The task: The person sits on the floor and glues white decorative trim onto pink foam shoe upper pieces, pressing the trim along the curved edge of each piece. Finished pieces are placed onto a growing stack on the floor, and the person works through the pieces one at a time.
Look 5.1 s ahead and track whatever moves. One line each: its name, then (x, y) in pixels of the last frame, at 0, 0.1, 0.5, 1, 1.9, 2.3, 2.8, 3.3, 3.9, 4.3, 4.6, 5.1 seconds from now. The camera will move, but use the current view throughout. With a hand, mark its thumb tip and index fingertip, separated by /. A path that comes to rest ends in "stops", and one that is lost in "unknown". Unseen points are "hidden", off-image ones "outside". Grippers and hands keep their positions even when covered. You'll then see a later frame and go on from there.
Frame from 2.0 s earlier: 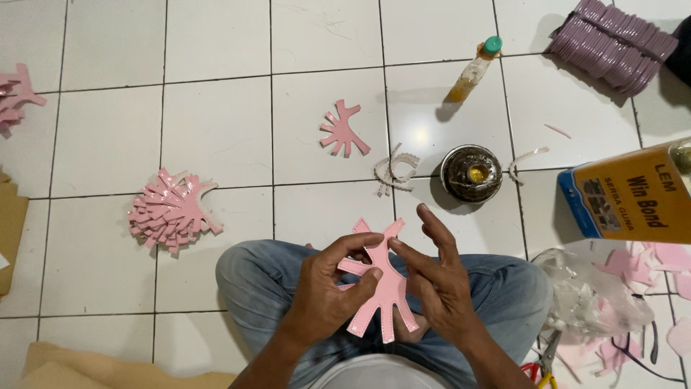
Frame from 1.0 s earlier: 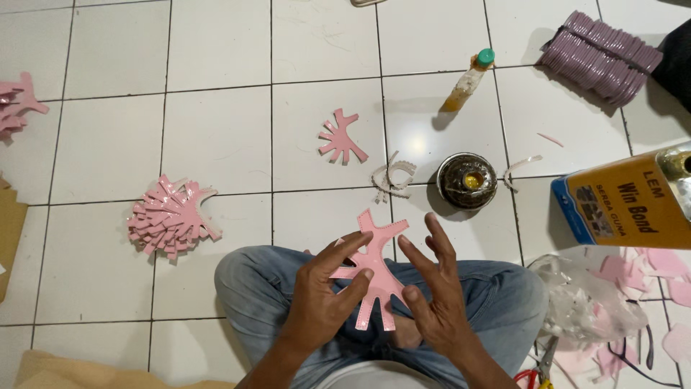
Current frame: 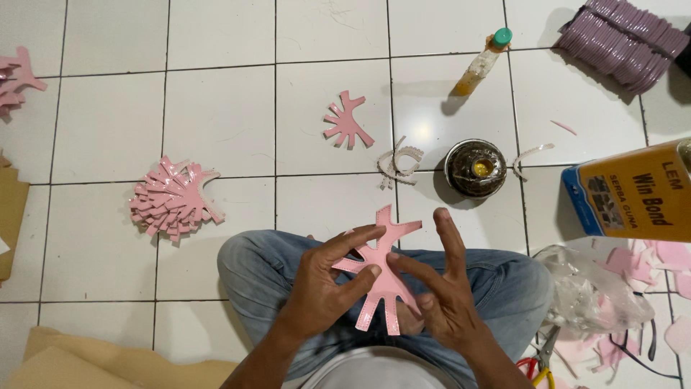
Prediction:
pink foam shoe upper piece: (382, 272) (382, 268) (381, 243) (342, 224) (341, 224) (356, 221) (375, 234) (380, 243) (378, 243) (363, 242) (349, 233) (358, 206)
left hand: (376, 270)/(381, 230) (373, 269)/(378, 228) (361, 252)/(334, 195) (347, 243)/(340, 215) (345, 242)/(337, 208) (362, 241)/(351, 203) (381, 253)/(373, 209) (386, 263)/(382, 218) (382, 267)/(380, 219) (364, 264)/(363, 222) (358, 268)/(358, 240) (371, 261)/(368, 218)
right hand: (427, 293)/(399, 257) (428, 298)/(414, 259) (407, 268)/(435, 223) (460, 197)/(481, 173) (458, 181)/(475, 166) (464, 196)/(479, 177) (419, 243)/(407, 211) (419, 252)/(406, 221) (423, 275)/(400, 244) (482, 216)/(487, 195) (458, 180)/(476, 157) (462, 189)/(478, 176)

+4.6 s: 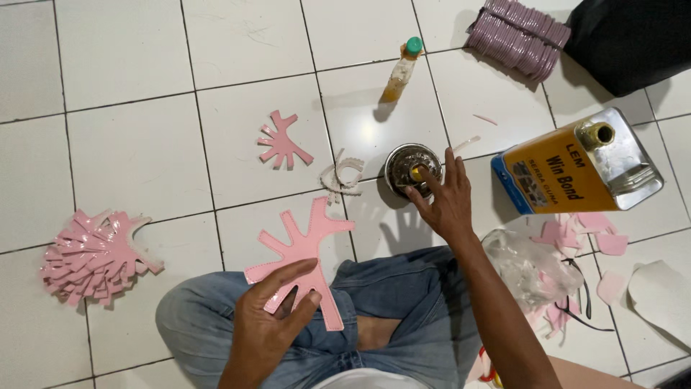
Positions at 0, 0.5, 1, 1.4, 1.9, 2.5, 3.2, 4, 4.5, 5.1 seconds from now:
pink foam shoe upper piece: (302, 259) (305, 232) (325, 223) (326, 218) (333, 218) (340, 227) (340, 226) (322, 220) (286, 217) (308, 210)
left hand: (317, 294)/(313, 264) (328, 285)/(318, 242) (346, 270)/(324, 222) (342, 278)/(287, 228) (341, 280)/(321, 229) (346, 290)/(328, 236) (346, 294)/(328, 233) (330, 279)/(306, 224) (302, 283)/(286, 238) (324, 274)/(309, 226)
right hand: (401, 183)/(415, 159) (408, 191)/(419, 176) (362, 274)/(381, 214) (360, 277)/(392, 212) (373, 270)/(376, 225) (378, 271)/(356, 248) (383, 274)/(360, 248) (382, 300)/(358, 280) (399, 184)/(413, 162) (408, 208)/(405, 196)

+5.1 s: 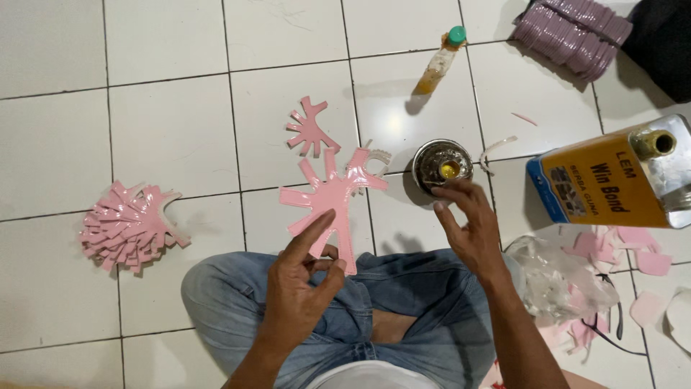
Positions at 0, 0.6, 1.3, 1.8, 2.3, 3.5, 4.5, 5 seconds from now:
pink foam shoe upper piece: (331, 200) (362, 209) (351, 207) (344, 205) (357, 212) (311, 212) (318, 262) hidden
yellow Win Bond glue can: (613, 178) (613, 178) (613, 178) (613, 178) (613, 178) (613, 178) (613, 178) (591, 178)
left hand: (342, 266)/(331, 216) (360, 280)/(355, 222) (356, 275)/(345, 219) (354, 270)/(340, 216) (362, 280)/(353, 224) (361, 300)/(319, 229) (308, 251)/(309, 246) unknown
right hand: (433, 207)/(431, 194) (400, 268)/(374, 243) (406, 288)/(380, 263) (399, 302)/(373, 277) (403, 262)/(375, 237) (372, 268)/(381, 221) (567, 205)/(628, 186) (596, 185)/(665, 173)

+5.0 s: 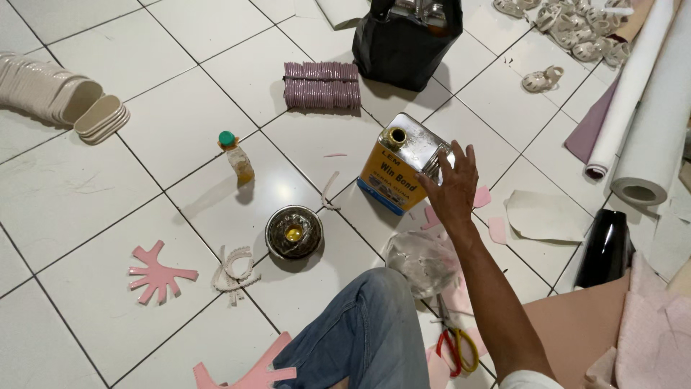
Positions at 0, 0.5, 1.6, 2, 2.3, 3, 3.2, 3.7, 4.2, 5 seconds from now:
pink foam shoe upper piece: hidden hidden (276, 388) outside (248, 388) outside outside (243, 366) (254, 363) (246, 387)
yellow Win Bond glue can: (403, 165) (408, 163) (418, 161) (408, 173) stops
white scalloped lace trim: (226, 271) (226, 271) (226, 271) (226, 271) (226, 271) (229, 272) (238, 265) (267, 247) (227, 370) (211, 381)
right hand: (407, 169)/(436, 136) (416, 169)/(441, 146) (430, 150)/(429, 144) (305, 235)/(309, 196) (247, 267)/(231, 230) (243, 280)/(230, 244) (227, 280)/(203, 249) (291, 262)/(295, 214) (264, 357)/(250, 298) (258, 372)/(217, 342)

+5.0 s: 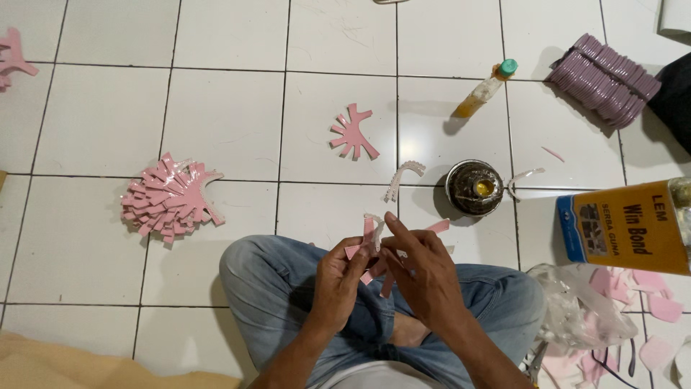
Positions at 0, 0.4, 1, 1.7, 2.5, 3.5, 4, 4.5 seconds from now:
pink foam shoe upper piece: (373, 259) (376, 263) (375, 265) (378, 271) (377, 274) (393, 284) (398, 290) (386, 275)
white scalloped lace trim: (375, 237) (376, 240) (380, 242) (378, 246) (375, 240) (390, 260) (390, 262) (381, 249)
left hand: (365, 248)/(378, 244) (369, 253)/(379, 249) (367, 251)/(382, 252) (365, 253)/(379, 257) (372, 256)/(383, 249) (378, 266)/(384, 261) (380, 270)/(387, 266) (374, 258)/(379, 253)
right hand: (384, 258)/(390, 216) (381, 265)/(389, 223) (384, 263)/(404, 223) (389, 269)/(399, 229) (386, 264)/(407, 225) (398, 258)/(427, 202) (398, 258)/(422, 199) (397, 267)/(422, 217)

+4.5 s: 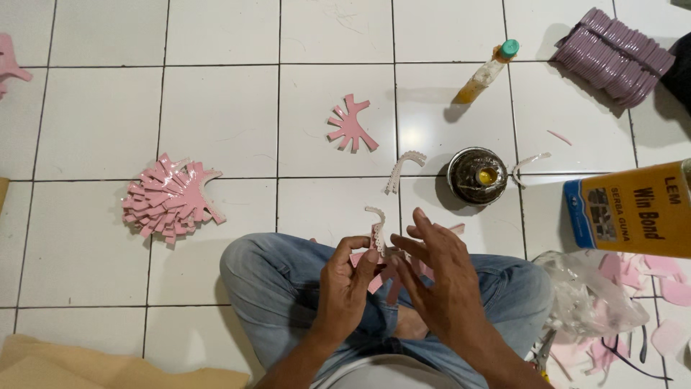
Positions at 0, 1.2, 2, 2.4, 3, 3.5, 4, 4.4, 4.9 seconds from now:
pink foam shoe upper piece: (387, 270) (404, 266) (399, 283) (398, 290) (403, 288) (400, 300) (404, 300) (401, 293) (402, 294)
white scalloped lace trim: (380, 244) (403, 252) (401, 269) (399, 276) (402, 273) (399, 284) (400, 282) (403, 272) (403, 274)
left hand: (375, 253)/(380, 247) (368, 252)/(370, 259) (380, 276)/(381, 268) (363, 272)/(374, 262) (366, 267)/(369, 258) (382, 301)/(385, 269) (379, 301)/(384, 286) (378, 285)/(381, 277) (380, 283)/(382, 274)
right hand: (397, 261)/(421, 211) (427, 255)/(464, 199) (423, 264)/(457, 202) (422, 268)/(452, 204) (425, 273)/(464, 208) (422, 277)/(459, 212) (447, 262)/(496, 206) (448, 257)/(498, 219) (455, 255)/(504, 217)

